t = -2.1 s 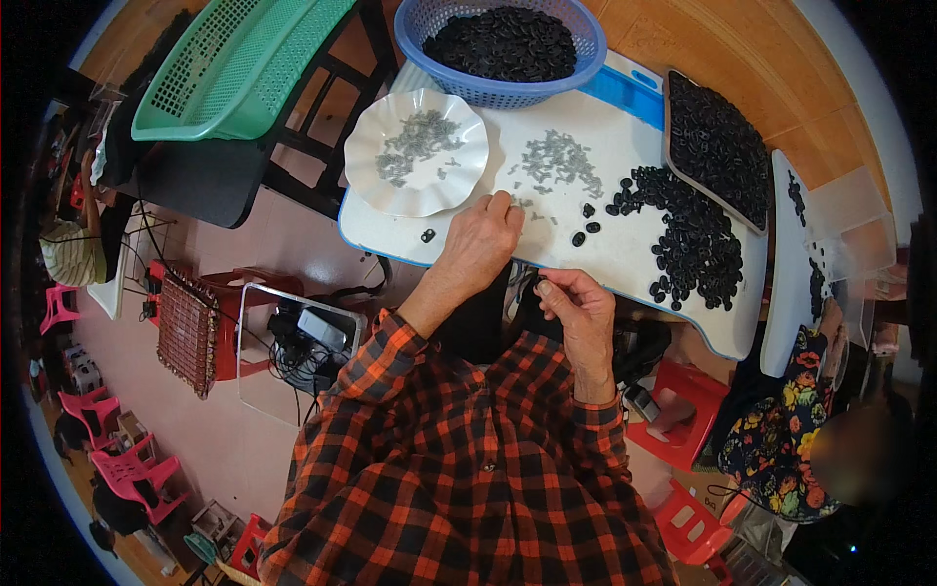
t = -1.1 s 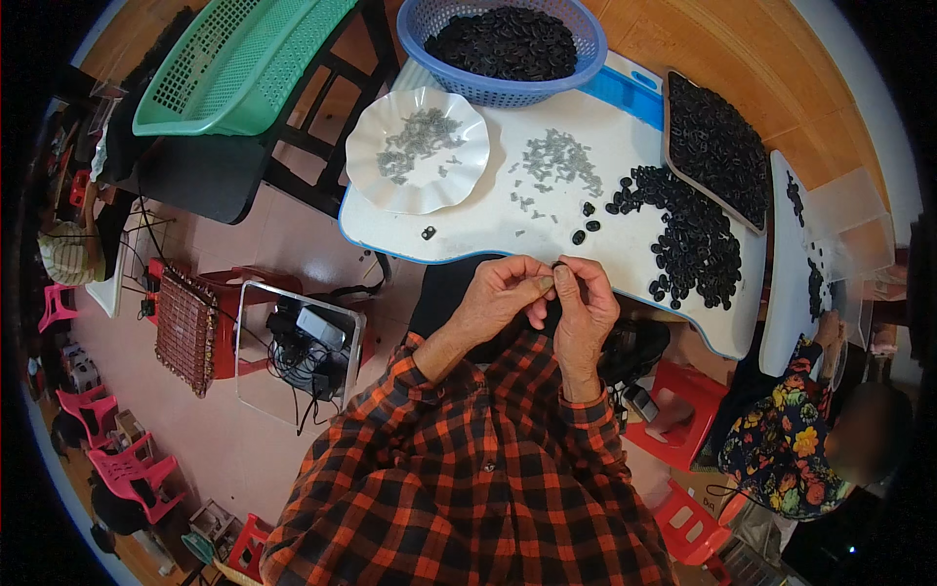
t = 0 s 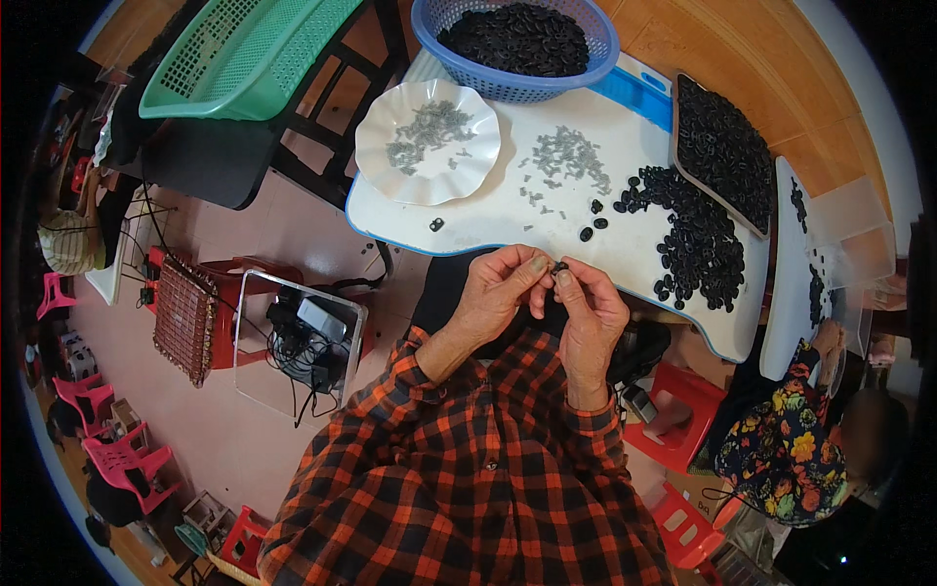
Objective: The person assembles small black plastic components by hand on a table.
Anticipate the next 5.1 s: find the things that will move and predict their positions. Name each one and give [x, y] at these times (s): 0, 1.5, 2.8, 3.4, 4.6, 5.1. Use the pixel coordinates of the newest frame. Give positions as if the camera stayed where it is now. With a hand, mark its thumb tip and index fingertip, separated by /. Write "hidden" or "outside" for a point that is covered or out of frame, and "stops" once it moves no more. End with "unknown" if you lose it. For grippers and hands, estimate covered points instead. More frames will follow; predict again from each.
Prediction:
small black plastic shell: [559, 268] [555, 267] [550, 269] [551, 267] [602, 269] [606, 268]
left hand: [535, 260]/[550, 264] [536, 263]/[549, 267] [537, 265]/[541, 271] [539, 264]/[543, 268] [586, 245]/[583, 231] [586, 257]/[590, 239]
right hand: [567, 277]/[566, 262] [563, 277]/[562, 264] [559, 279]/[560, 267] [557, 277]/[557, 262] [604, 277]/[607, 267] [609, 275]/[612, 264]

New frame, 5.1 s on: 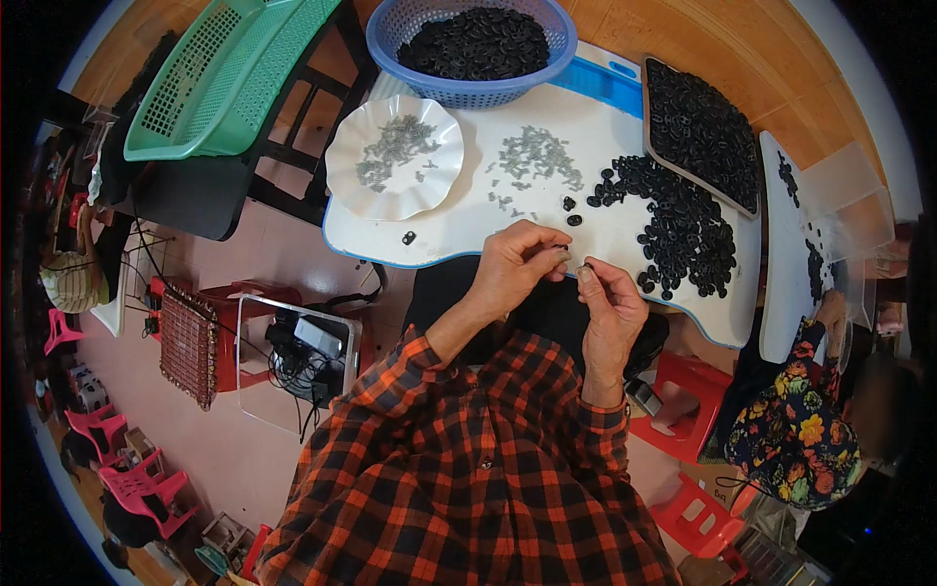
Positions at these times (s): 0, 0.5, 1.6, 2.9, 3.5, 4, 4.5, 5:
small black plastic shell: [583, 265] [566, 270] [545, 276] [541, 280] [537, 284] [536, 287] stops
black oval plastic cap: [564, 251] [550, 272] [533, 273] [531, 278] [529, 282] [529, 284] [528, 290] [523, 289]
left hand: [562, 255]/[565, 237] [551, 281]/[558, 260] [531, 285]/[543, 263] [531, 291]/[541, 269] [530, 293]/[539, 274] [531, 297]/[538, 277] [528, 303]/[538, 282] [526, 305]/[535, 281]
right hand: [586, 272]/[589, 260] [576, 275]/[575, 260] [555, 286]/[555, 271] [550, 287]/[549, 273] [547, 290]/[548, 278] [546, 290]/[544, 282] [543, 297]/[542, 295] [541, 295]/[540, 296]

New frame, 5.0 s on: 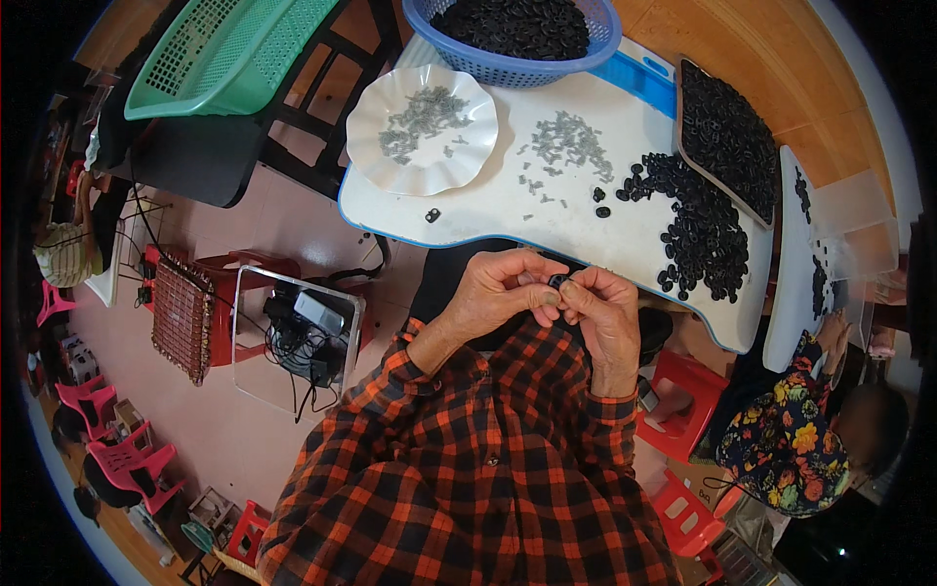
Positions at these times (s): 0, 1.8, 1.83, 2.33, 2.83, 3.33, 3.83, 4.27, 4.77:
small black plastic shell: [558, 281] [548, 282] [547, 282] [548, 285] [550, 282] [548, 280] [545, 275] [543, 279] [539, 286]

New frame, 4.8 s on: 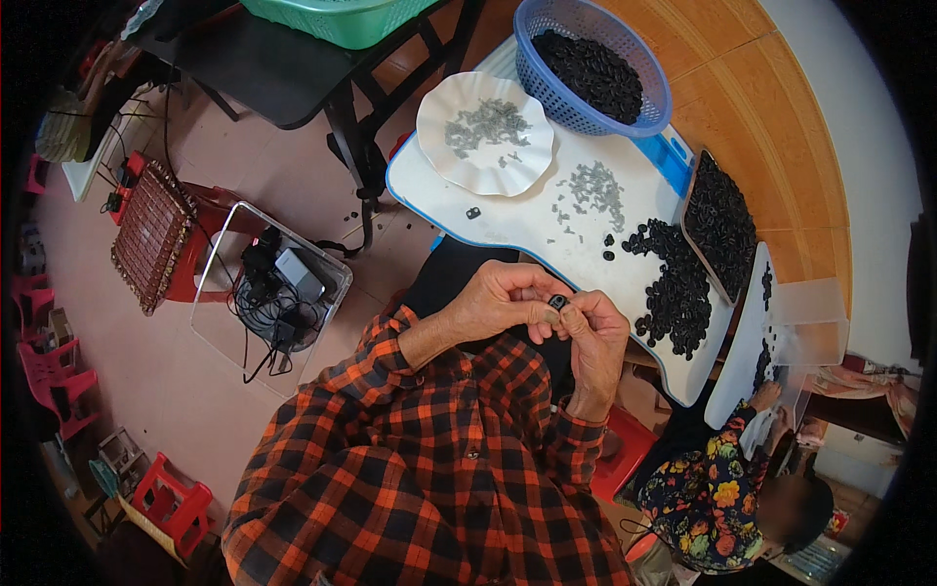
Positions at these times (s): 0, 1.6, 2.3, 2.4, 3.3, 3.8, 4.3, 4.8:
small black plastic shell: [608, 239] [608, 239] [608, 239] [608, 239] [608, 239] [608, 239] [585, 246] [584, 246]
left hand: [553, 312]/[567, 295] [605, 114]/[597, 92] [565, 239]/[565, 232] [564, 242]/[564, 235] [558, 233]/[562, 225] [516, 276]/[518, 270] [525, 284]/[524, 280] [526, 285]/[525, 281]
right hand: [569, 307]/[568, 311] [560, 338]/[563, 348] [544, 344]/[537, 341] [543, 341]/[536, 339] [558, 346]/[557, 346] [619, 255]/[623, 251] [592, 249]/[592, 249] [592, 254]/[595, 244]

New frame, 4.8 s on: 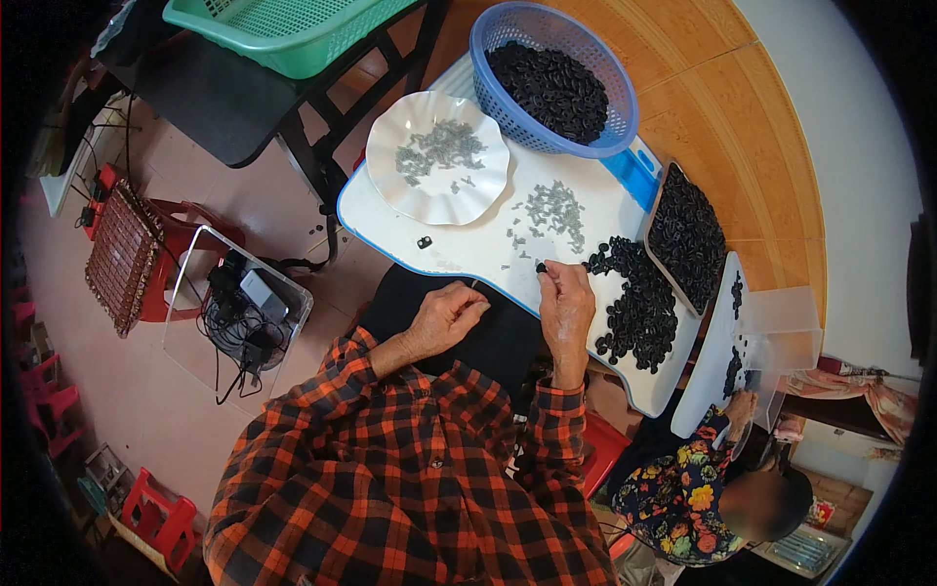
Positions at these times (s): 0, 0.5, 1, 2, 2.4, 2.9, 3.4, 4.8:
small black plastic shell: [542, 268] [540, 266] [548, 271] [514, 325] [511, 316] [524, 309] [528, 312] [550, 312]
left hand: [483, 308]/[483, 304] [487, 312]/[486, 306] [494, 312]/[491, 307] [507, 318]/[511, 320] [505, 311]/[507, 319] [513, 295]/[511, 288] [501, 266]/[507, 259] [536, 319]/[535, 324]
right hand: [550, 276]/[554, 265] [545, 274]/[548, 265] [556, 275]/[555, 270] [522, 322]/[518, 323] [515, 321]/[515, 314] [523, 318]/[524, 311] [525, 318]/[527, 312] [551, 317]/[554, 312]

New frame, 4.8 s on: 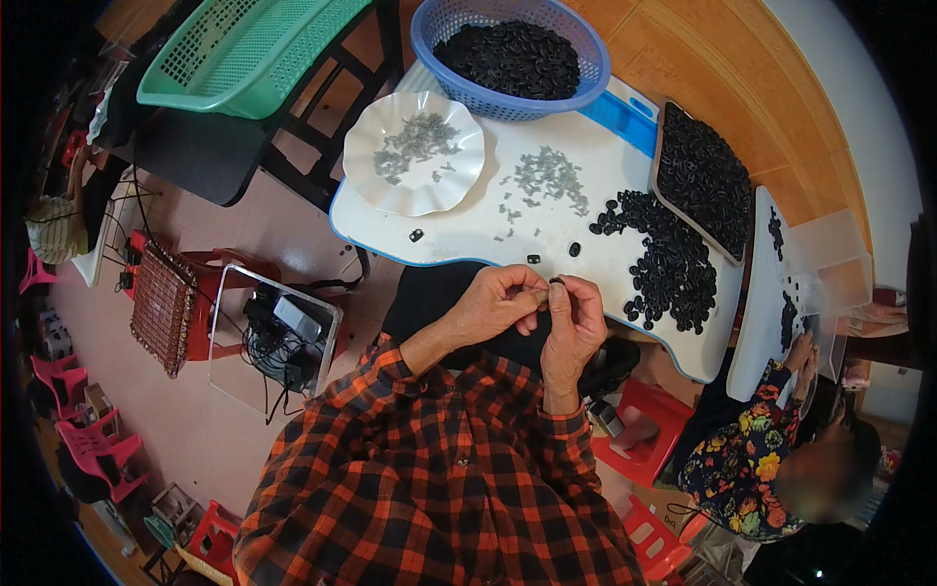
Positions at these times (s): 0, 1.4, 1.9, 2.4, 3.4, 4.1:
small black plastic shell: [555, 281] [534, 287] [528, 288] [524, 291] [526, 290] [555, 292]
left hand: [544, 292]/[547, 298] [510, 277]/[527, 283] [507, 279]/[524, 287] [509, 285]/[518, 291] [513, 283]/[521, 288] [528, 272]/[528, 261]
right hand: [560, 287]/[563, 282] [538, 299]/[542, 286] [532, 299]/[535, 285] [530, 301]/[534, 290] [534, 300]/[536, 291] [558, 300]/[560, 294]

